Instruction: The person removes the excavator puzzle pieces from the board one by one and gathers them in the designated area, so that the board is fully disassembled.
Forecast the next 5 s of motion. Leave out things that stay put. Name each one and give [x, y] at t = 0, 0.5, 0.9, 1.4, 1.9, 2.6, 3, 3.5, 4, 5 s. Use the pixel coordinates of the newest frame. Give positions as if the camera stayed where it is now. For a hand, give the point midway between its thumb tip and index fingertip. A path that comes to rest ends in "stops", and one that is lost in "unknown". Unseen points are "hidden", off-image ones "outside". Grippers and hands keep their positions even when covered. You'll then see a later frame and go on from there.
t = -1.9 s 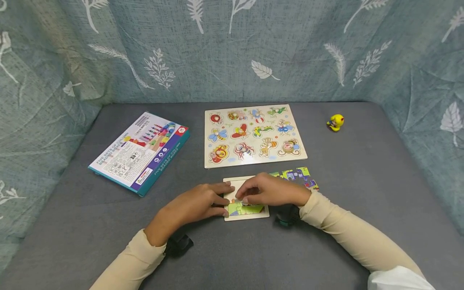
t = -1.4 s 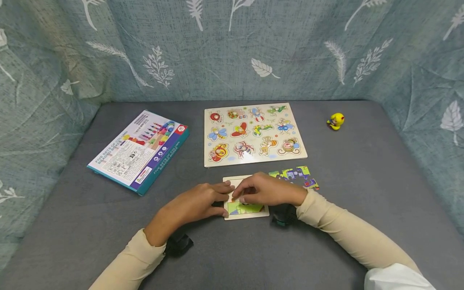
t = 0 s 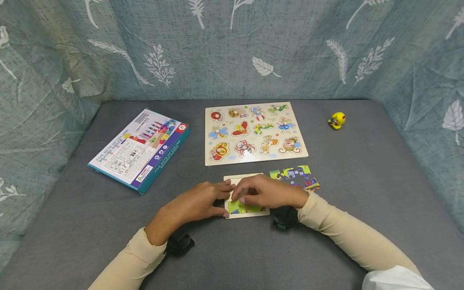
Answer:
green and blue corner puzzle piece: [234, 207] [234, 207] [234, 206] [235, 206] [236, 204] [243, 200] [254, 196] [265, 196] [275, 199] [286, 211]
right hand: [228, 199] [228, 200] [226, 198] [226, 201] [227, 198] [233, 190] [243, 188] [253, 187] [261, 191] [272, 204]

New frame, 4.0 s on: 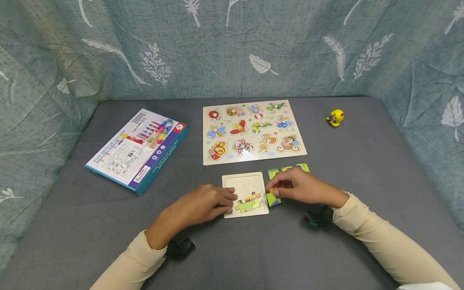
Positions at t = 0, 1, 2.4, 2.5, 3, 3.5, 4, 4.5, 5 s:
green and blue corner puzzle piece: [273, 198] [284, 211] stops
right hand: [260, 191] [271, 203] [250, 195] [248, 197] [240, 196] [238, 195] [234, 198] stops

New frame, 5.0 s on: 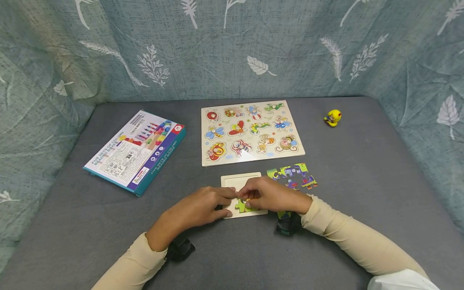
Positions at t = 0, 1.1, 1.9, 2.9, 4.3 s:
green edge puzzle piece with tabs: [243, 206] [245, 206] [247, 203] [257, 199] [284, 207]
right hand: [233, 200] [236, 200] [239, 198] [248, 192] [272, 200]

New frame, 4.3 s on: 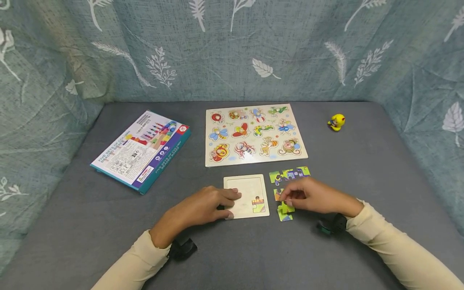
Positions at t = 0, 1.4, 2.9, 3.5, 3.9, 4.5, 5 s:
green edge puzzle piece with tabs: [286, 209] [300, 210] stops
left hand: [228, 207] [228, 208] [233, 204] [237, 208] [237, 212] stops
right hand: [274, 202] [285, 203] [266, 195] [255, 194] [251, 196] [247, 194] [246, 193]

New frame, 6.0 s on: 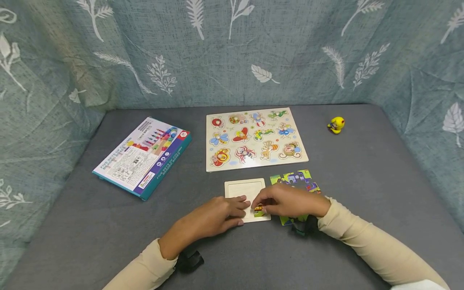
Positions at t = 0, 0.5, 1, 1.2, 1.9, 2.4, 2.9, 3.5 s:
green and orange corner puzzle piece: [260, 210] [272, 208] [278, 205] [282, 203] [296, 202] [307, 200] [311, 201] [321, 208]
right hand: [247, 208] [257, 203] [264, 199] [268, 197] [282, 196] [294, 193] [298, 194] [304, 200]

